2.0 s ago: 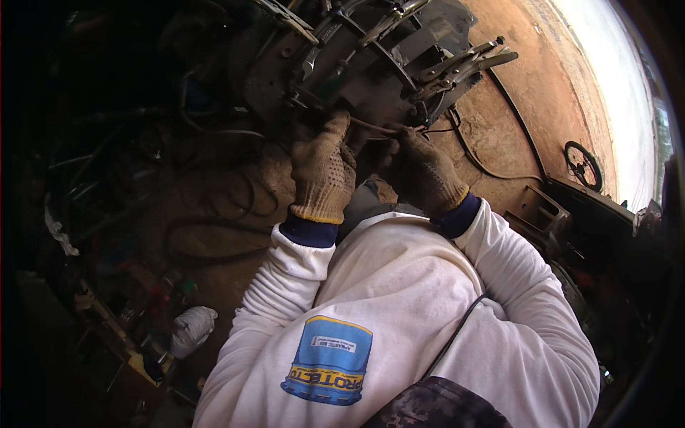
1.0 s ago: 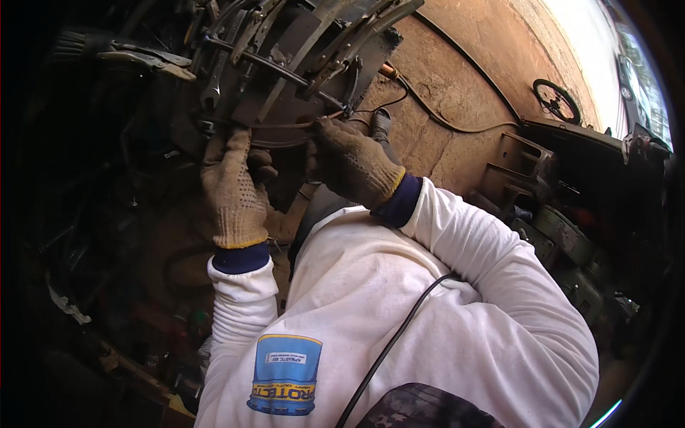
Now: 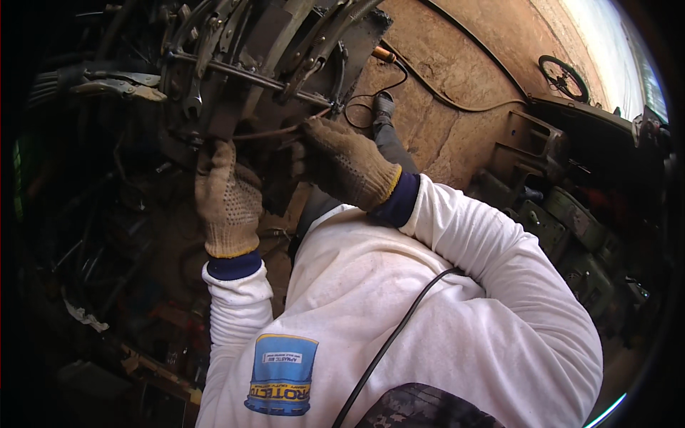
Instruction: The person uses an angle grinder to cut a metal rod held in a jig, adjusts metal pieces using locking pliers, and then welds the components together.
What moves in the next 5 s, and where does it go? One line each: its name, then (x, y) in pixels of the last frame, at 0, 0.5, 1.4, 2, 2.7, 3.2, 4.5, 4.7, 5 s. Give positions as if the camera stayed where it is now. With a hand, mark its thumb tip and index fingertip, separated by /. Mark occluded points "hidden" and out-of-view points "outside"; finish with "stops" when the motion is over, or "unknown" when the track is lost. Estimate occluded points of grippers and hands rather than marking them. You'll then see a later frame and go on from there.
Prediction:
curved rusty metal rod: (268, 134) (265, 134) (267, 131) (256, 124) (276, 123) (291, 138) (282, 129) (279, 124) (276, 126)
left hand: (225, 152)/(231, 137) (227, 157)/(227, 142) (207, 155)/(213, 153) (196, 144)/(214, 151) (236, 138)/(233, 128) (252, 125)/(260, 113) (252, 132)/(261, 129) (248, 129)/(257, 127) (242, 129)/(251, 127)
right hand: (311, 121)/(296, 128) (311, 122)/(295, 127) (317, 164)/(309, 177) (395, 157)/(381, 163) (352, 157)/(347, 159) (444, 20)/(430, 12) unknown

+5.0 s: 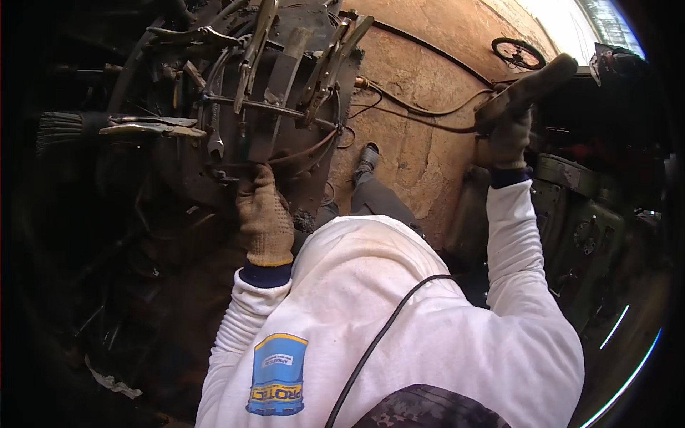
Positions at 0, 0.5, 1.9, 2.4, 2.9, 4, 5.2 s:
curved rusty metal rod: (291, 157) (278, 161) (271, 163) (270, 163) (275, 161) stops
welding electrode holder: (522, 93) (388, 174) (366, 170) (367, 169) (369, 168) (364, 170) (383, 162)
left hand: (263, 163)/(269, 162) (231, 179)/(237, 186) (221, 189)/(228, 195) (226, 184)/(227, 196) (226, 181)/(232, 191) (227, 178)/(237, 183) (248, 185)/(254, 184)
right hand: (496, 104)/(498, 90) (385, 196)/(388, 177) (371, 194)/(373, 179) (373, 194)/(376, 177) (375, 200)/(376, 182) (372, 200)/(374, 184) (372, 191)/(377, 176)

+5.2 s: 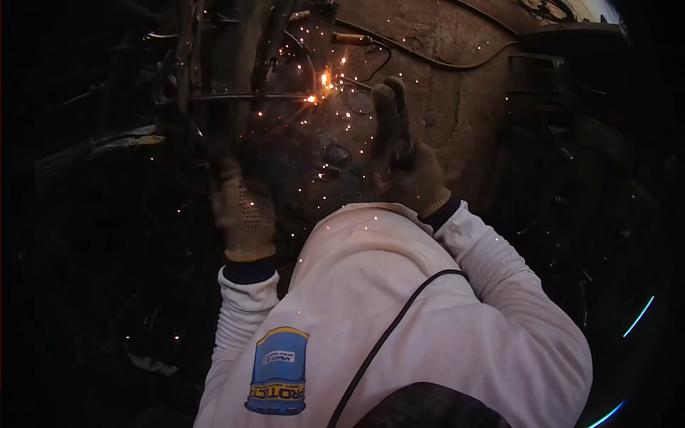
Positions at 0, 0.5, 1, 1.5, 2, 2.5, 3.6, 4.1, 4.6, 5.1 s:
curved rusty metal rod: (265, 136) (264, 139) (262, 139) (263, 140) (264, 141) (266, 137) (287, 120) hidden hidden hidden
welding electrode holder: (390, 128) (376, 136) (369, 139) (369, 139) (369, 140) (385, 126) (367, 127) (249, 124) stops
left hand: (242, 169)/(249, 167) (221, 171)/(221, 179) (213, 169)/(218, 181) (215, 176)/(220, 186) (218, 167)/(224, 176) (250, 177)/(238, 159) (283, 148)/(262, 148) (283, 126)/(283, 111) (264, 138)/(265, 117) (267, 125)/(288, 115)
right hand: (378, 163)/(385, 145) (380, 172)/(383, 153) (375, 175)/(378, 153) (375, 174)/(378, 153) (375, 173)/(378, 153) (375, 165)/(379, 142) (380, 167)/(381, 131) (302, 170)/(286, 115) (301, 162)/(286, 117) (297, 163)/(273, 127)

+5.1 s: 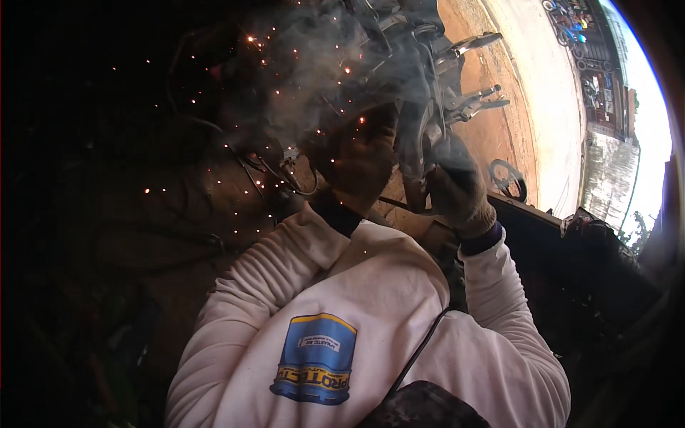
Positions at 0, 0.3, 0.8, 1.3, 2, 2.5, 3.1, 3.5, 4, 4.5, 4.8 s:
welding electrode holder: (416, 118) (412, 119) (406, 120) (403, 119) (402, 117) (396, 116) (395, 115) (416, 112) (403, 126) (400, 126) (400, 120)
left hand: (375, 120)/(380, 127) (374, 130)/(385, 121) (386, 125)/(398, 113) (400, 128)/(401, 105) (399, 126)/(400, 106) (407, 123)/(405, 106) (402, 123)/(402, 111) (397, 134)/(395, 110) (411, 144)/(405, 115) (413, 140)/(406, 119) (409, 130)/(406, 109)
right hand: (423, 170)/(422, 137) (419, 171)/(418, 143) (418, 169)/(418, 137) (415, 171)/(415, 141) (413, 172)/(415, 140) (410, 169)/(410, 137) (409, 168)/(409, 140) (420, 170)/(418, 135) (417, 178)/(414, 149) (417, 175)/(413, 146) (411, 170)/(411, 143)

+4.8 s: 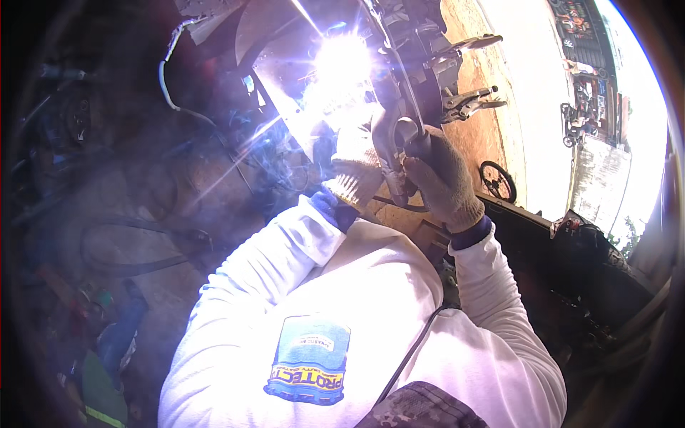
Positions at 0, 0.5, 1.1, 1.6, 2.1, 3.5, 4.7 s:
curved rusty metal rod: hidden hidden hidden (398, 73) (400, 74) (398, 79) (410, 89)
welding electrode holder: (395, 110) (410, 43) (426, 50) (445, 84) (473, 104) (560, 122) hidden
left hand: (405, 121)/(401, 100) (389, 69)/(388, 54) (387, 75)/(384, 54) (391, 70)/(391, 67) (386, 60)/(394, 65) (381, 70)/(371, 76) (316, 205)/(318, 204)
right hand: (405, 161)/(406, 134) (415, 94)/(418, 60) (435, 89)/(430, 73) (446, 123)/(440, 107) (470, 137)/(463, 119) (562, 133)/(550, 123) unknown

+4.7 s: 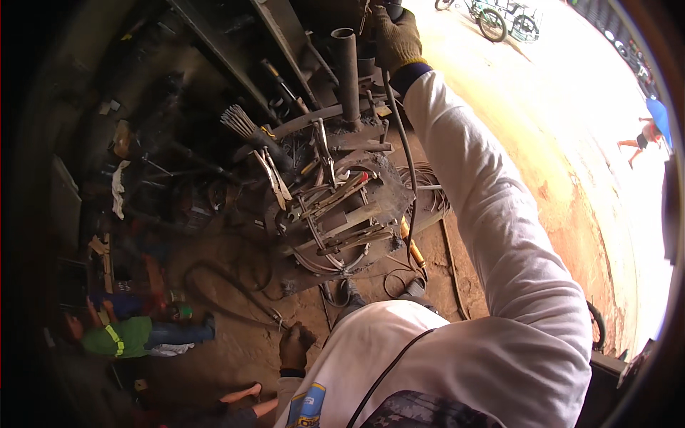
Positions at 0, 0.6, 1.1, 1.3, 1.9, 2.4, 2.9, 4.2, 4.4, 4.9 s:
thin curved metal rod: hidden hidden hidden hidden hidden hidden hidden hidden (386, 178) (403, 194)
left hand: (297, 325)/(303, 327) (317, 356)/(314, 352) (310, 346)/(311, 345) (315, 360)/(316, 357) (325, 346)/(325, 340) (334, 332)/(330, 331) (327, 379)/(325, 376) (410, 400)/(406, 395) (412, 393)/(410, 387) (399, 334)/(395, 331)
right hand: (382, 2)/(390, 11) (350, 27)/(369, 20) (421, 112)/(429, 106) (447, 200)/(445, 212) (449, 261)/(451, 269) (455, 295)/(455, 302) (450, 241)/(452, 244) (384, 198)/(389, 196) (390, 191)/(395, 191) (455, 187)/(450, 184)

